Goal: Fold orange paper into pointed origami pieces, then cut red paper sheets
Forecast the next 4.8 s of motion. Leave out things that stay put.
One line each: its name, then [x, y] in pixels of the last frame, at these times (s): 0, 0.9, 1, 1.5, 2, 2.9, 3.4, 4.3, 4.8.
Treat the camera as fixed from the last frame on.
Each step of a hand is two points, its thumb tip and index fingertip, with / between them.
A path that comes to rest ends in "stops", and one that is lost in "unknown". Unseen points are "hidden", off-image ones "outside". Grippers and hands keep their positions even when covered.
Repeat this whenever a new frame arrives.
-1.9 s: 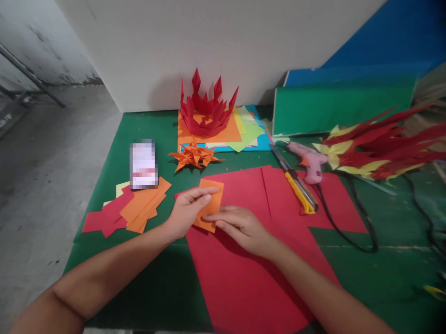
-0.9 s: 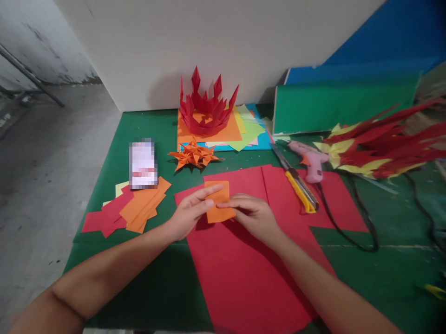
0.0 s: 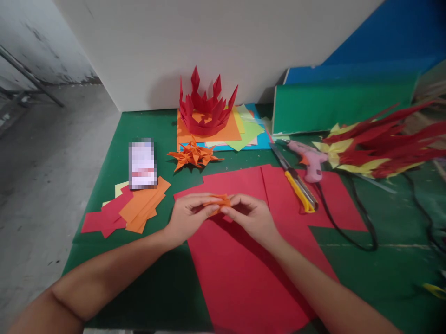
left hand: [219, 205]/[223, 202] [215, 199]/[216, 200] [215, 199]/[214, 199] [216, 202]/[218, 203] [222, 220]/[226, 220] [215, 202]/[215, 201] [216, 202]/[215, 200] [216, 201]/[208, 204] [212, 195]/[203, 199]
right hand: [221, 208]/[228, 211] [225, 205]/[226, 201] [225, 204]/[227, 201] [230, 202]/[232, 203] [231, 206]/[225, 198] [228, 204]/[229, 202] [228, 201]/[232, 207] [227, 201]/[231, 205] [223, 205]/[231, 212]

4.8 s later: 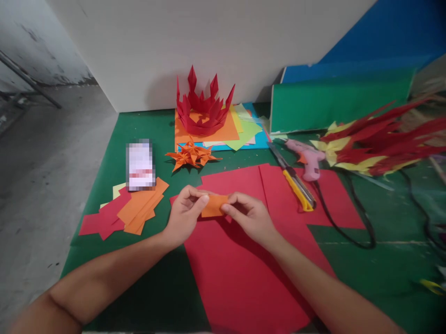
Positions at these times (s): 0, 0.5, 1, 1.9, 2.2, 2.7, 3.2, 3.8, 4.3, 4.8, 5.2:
small folded orange paper: [214, 205] [212, 216] [209, 212] [211, 206] [214, 205] [223, 201] [214, 189] [220, 189] [219, 192] [220, 194] [220, 196]
left hand: [210, 195]/[202, 200] [222, 210]/[215, 207] [206, 191]/[198, 198] [200, 188]/[210, 189] [202, 190]/[212, 188] [217, 205]/[207, 193] [209, 198]/[211, 187] [216, 206]/[215, 200] [217, 204]/[212, 212] [215, 203]/[204, 210] [215, 203]/[202, 209]
right hand: [221, 205]/[229, 212] [219, 208]/[226, 218] [224, 205]/[229, 216] [225, 210]/[219, 199] [227, 204]/[221, 199] [234, 193]/[233, 197] [228, 203]/[223, 201] [227, 204]/[221, 200] [225, 204]/[230, 205] [225, 204]/[235, 207] [225, 202]/[234, 206]

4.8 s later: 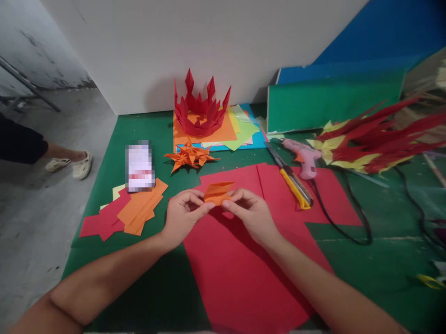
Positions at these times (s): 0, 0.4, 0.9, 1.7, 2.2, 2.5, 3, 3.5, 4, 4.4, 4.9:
small folded orange paper: [218, 194] [218, 196] [218, 198] [210, 204] [212, 203] [211, 203] [213, 199] [215, 198] [204, 199] stops
left hand: [213, 203]/[202, 210] [213, 202]/[201, 209] [215, 202]/[198, 199] [218, 204]/[210, 206] [216, 205]/[208, 208] [217, 206]/[207, 208] [219, 204]/[211, 201] [214, 200]/[203, 201] [216, 202]/[211, 201] stops
right hand: [223, 203]/[233, 206] [223, 201]/[232, 205] [223, 201]/[233, 201] [218, 204]/[221, 202] [219, 202]/[223, 206] [220, 202]/[222, 206] [223, 198]/[227, 205] [224, 197]/[229, 205] [219, 205]/[220, 206] [218, 208]/[222, 214] [219, 207]/[223, 212]

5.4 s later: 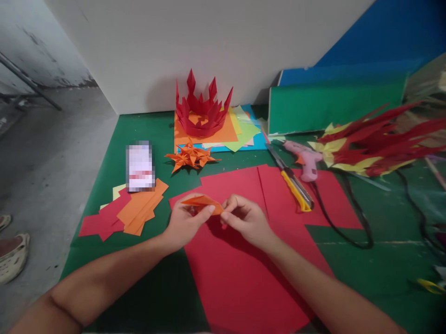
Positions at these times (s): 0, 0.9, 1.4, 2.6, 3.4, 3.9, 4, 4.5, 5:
small folded orange paper: [203, 203] [215, 197] [220, 190] [218, 205] [219, 215] [215, 209] [217, 209] [218, 204] [216, 207]
left hand: [217, 205]/[214, 206] [218, 205]/[212, 196] [212, 200]/[200, 192] [217, 204]/[208, 201] [207, 201]/[210, 210] [212, 202]/[204, 193] [213, 203]/[204, 195] [218, 209]/[207, 198] [214, 205]/[206, 200]
right hand: [221, 212]/[229, 217] [220, 204]/[227, 212] [224, 201]/[233, 209] [222, 205]/[225, 206] [229, 206]/[218, 210] [230, 206]/[218, 204] [230, 204]/[221, 192] [225, 200]/[223, 204] [219, 207]/[224, 214]

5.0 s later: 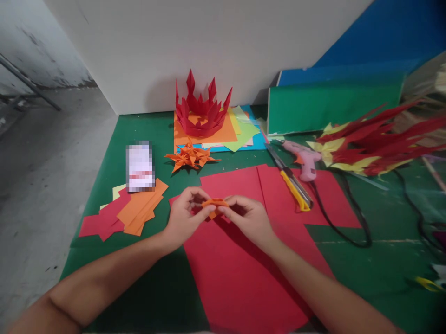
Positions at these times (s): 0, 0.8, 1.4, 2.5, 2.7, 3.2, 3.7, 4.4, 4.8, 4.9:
small folded orange paper: [215, 207] [217, 213] [217, 213] [215, 216] [215, 218] [213, 223] [208, 210] [214, 206] [220, 207] [219, 211]
left hand: [213, 205]/[206, 200] [217, 206]/[207, 205] [214, 206]/[211, 208] [215, 208]/[200, 202] [216, 210]/[210, 200] [217, 206]/[213, 214] [208, 193]/[202, 200] [219, 212]/[205, 195] [211, 207]/[216, 203] [213, 209]/[216, 211]
right hand: [219, 207]/[224, 213] [222, 203]/[225, 209] [222, 204]/[227, 213] [221, 209]/[222, 215] [220, 207]/[224, 220] [219, 213]/[222, 224] [218, 213]/[225, 199] [233, 201]/[226, 198] [235, 205]/[229, 188] [234, 207]/[223, 196]

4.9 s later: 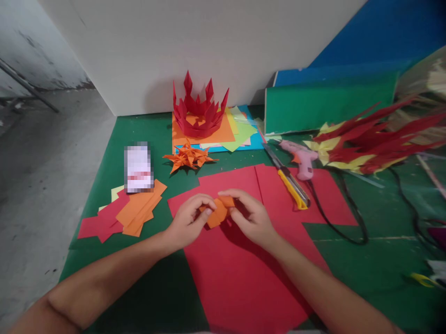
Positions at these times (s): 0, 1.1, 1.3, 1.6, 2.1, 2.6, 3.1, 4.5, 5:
left hand: [211, 209]/[214, 210] [207, 202]/[206, 195] [207, 201]/[207, 196] [207, 203]/[209, 197] [207, 203]/[210, 202] [209, 206]/[208, 198] [207, 203]/[205, 196] [206, 204]/[204, 195] [212, 210]/[202, 196]
right hand: [233, 207]/[222, 196] [226, 207]/[218, 204] [229, 208]/[221, 207] [226, 207]/[220, 204] [224, 205]/[220, 206] [223, 206]/[222, 206] [223, 207]/[222, 207] [221, 206]/[220, 207] [222, 207]/[225, 210]

